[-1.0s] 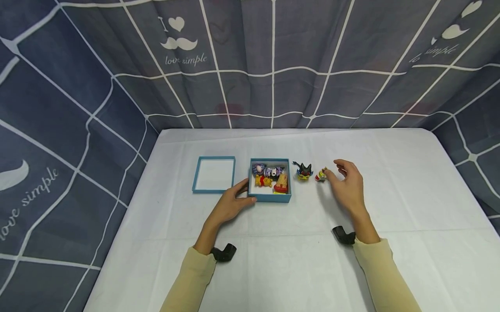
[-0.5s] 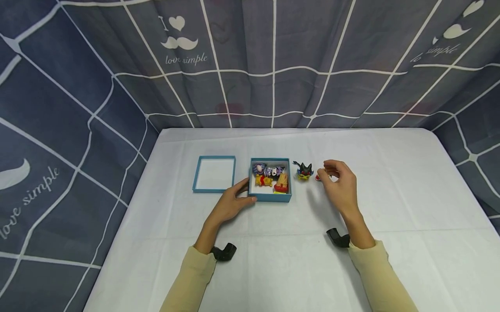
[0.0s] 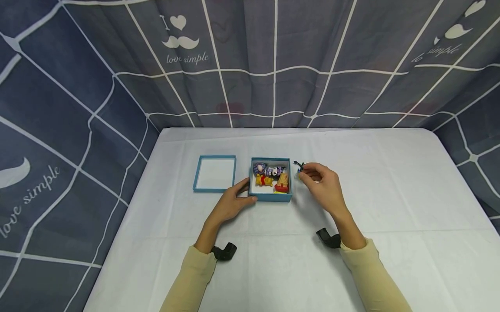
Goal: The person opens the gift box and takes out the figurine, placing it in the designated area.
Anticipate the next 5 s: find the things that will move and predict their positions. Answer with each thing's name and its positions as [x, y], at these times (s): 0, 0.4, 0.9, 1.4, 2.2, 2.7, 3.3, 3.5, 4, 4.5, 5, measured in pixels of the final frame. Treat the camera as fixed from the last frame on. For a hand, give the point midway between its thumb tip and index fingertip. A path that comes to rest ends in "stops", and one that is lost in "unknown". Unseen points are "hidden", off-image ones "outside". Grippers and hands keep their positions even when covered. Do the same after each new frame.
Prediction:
red figurine with yellow-green head: [282, 183] [282, 183] [282, 183] [282, 183] hidden hidden hidden hidden [273, 183] stops
right hand: [300, 172] [282, 177] [276, 174] [271, 173] [265, 173] [262, 178] [266, 179] [266, 181] [266, 182] [266, 184] [270, 181]

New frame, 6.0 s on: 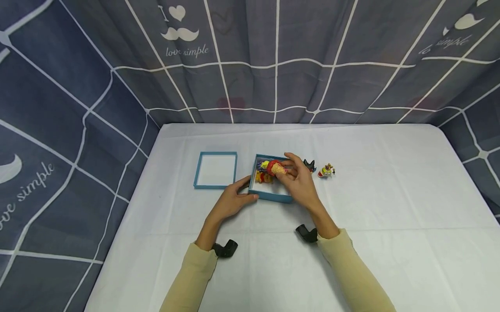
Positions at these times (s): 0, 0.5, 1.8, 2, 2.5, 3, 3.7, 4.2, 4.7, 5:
red figurine with yellow-green head: [274, 168] [275, 168] [279, 168] [279, 168] [281, 167] [283, 169] [291, 170] [291, 170] [293, 170] [295, 171]
right hand: [279, 165] [277, 167] [279, 166] [277, 170] [278, 168] [280, 172] [287, 169] [287, 168] [290, 169] [290, 172]

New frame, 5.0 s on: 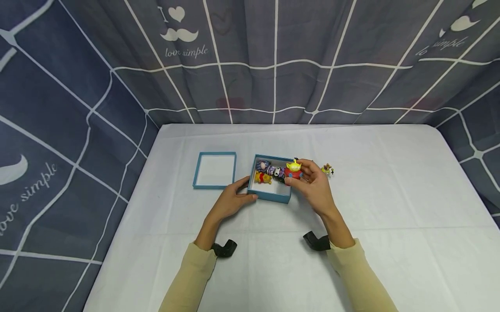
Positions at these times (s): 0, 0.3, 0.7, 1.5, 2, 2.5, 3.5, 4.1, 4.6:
red figurine with yellow-green head: [294, 171] [298, 169] [303, 168] [321, 169] [342, 171] [352, 173] [344, 171] stops
right hand: [289, 172] [293, 172] [299, 172] [317, 172] [338, 173] [349, 175] [343, 171] stops

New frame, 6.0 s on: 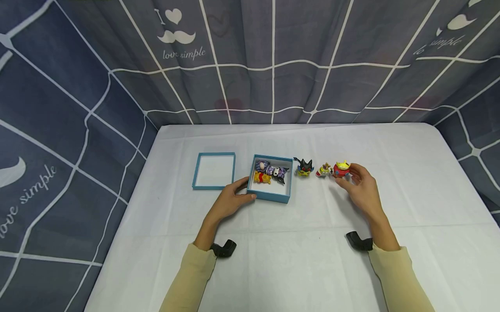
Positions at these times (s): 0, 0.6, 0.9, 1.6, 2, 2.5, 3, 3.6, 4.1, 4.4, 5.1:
right hand: [345, 172] [347, 169] [340, 170] [305, 176] [281, 172] [269, 169] [264, 167] [263, 166] [268, 166] [273, 163] [267, 166]

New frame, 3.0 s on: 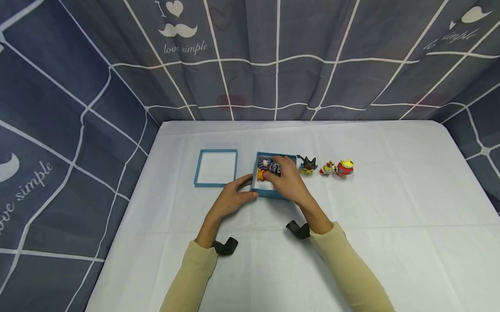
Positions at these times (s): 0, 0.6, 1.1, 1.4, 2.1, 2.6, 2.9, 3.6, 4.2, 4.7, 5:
black and purple figurine: [275, 168] [275, 169] [274, 168] [272, 169] [271, 169] [272, 170] [271, 173] [268, 173] [266, 173] stops
right hand: [267, 165] [266, 164] [271, 164] [275, 161] [269, 163] [268, 166] [267, 169] [264, 171] [260, 171] stops

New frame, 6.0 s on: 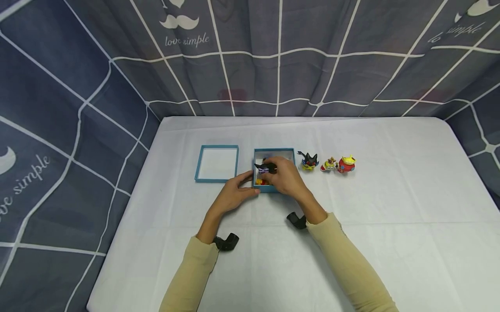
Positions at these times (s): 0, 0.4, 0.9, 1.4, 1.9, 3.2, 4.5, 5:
black and purple figurine: [265, 168] [265, 167] [266, 166] [267, 167] [268, 166] [303, 177] [313, 183] [312, 183]
right hand: [261, 170] [261, 168] [261, 168] [262, 167] [263, 167] [301, 179] [312, 183] [311, 182]

